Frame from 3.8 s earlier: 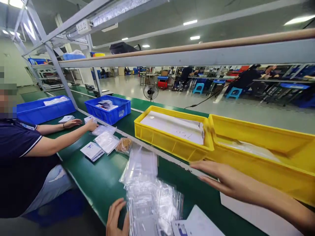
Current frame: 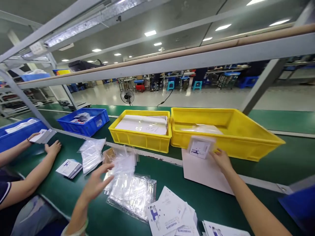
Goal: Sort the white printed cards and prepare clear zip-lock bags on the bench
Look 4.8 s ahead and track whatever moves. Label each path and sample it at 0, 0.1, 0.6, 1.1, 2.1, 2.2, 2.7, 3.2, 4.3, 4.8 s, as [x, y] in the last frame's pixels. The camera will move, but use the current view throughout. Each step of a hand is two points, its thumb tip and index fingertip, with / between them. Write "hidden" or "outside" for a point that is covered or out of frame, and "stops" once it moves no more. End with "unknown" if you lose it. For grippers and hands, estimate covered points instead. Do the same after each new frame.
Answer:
stack of clear zip-lock bags: [124, 164] [124, 164] [121, 167] [120, 166] [115, 172] [113, 171] [112, 172] [112, 171] [111, 183] [111, 183]
pile of shiny clear bags: [133, 193] [133, 193] [133, 193] [133, 193] [135, 180] [134, 179] [132, 182] [130, 170] [135, 190] [135, 190]
white card with purple print: hidden hidden hidden hidden [158, 218] [158, 218] [149, 232] [147, 230] outside outside
left hand: [109, 169]/[108, 162] [119, 167]/[117, 159] [118, 145]/[117, 142] [117, 144]/[117, 139] [118, 194]/[124, 179] [116, 193]/[122, 178] [141, 216]/[142, 202] [129, 177]/[129, 182] outside outside
right hand: [209, 148]/[213, 146] [211, 151]/[216, 148] [214, 166]/[214, 164] [217, 196]/[215, 193] [128, 198]/[127, 187] [125, 198]/[125, 187] outside/[163, 235] outside/[155, 233] unknown

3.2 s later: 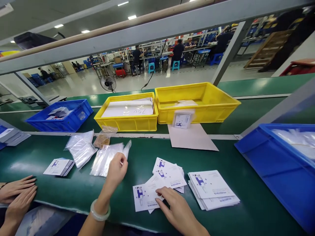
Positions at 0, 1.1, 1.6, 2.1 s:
stack of clear zip-lock bags: [107, 160] [108, 170] stops
pile of shiny clear bags: [124, 154] [132, 170] stops
white card with purple print: [148, 196] [143, 214] stops
left hand: [125, 160]/[125, 164] outside outside outside

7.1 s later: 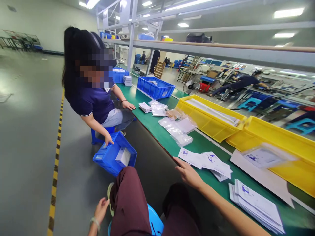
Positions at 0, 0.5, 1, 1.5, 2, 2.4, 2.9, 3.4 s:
left hand: [111, 193]/[109, 193] [130, 165]/[127, 163] [133, 170]/[127, 165] [137, 182]/[132, 171] unknown

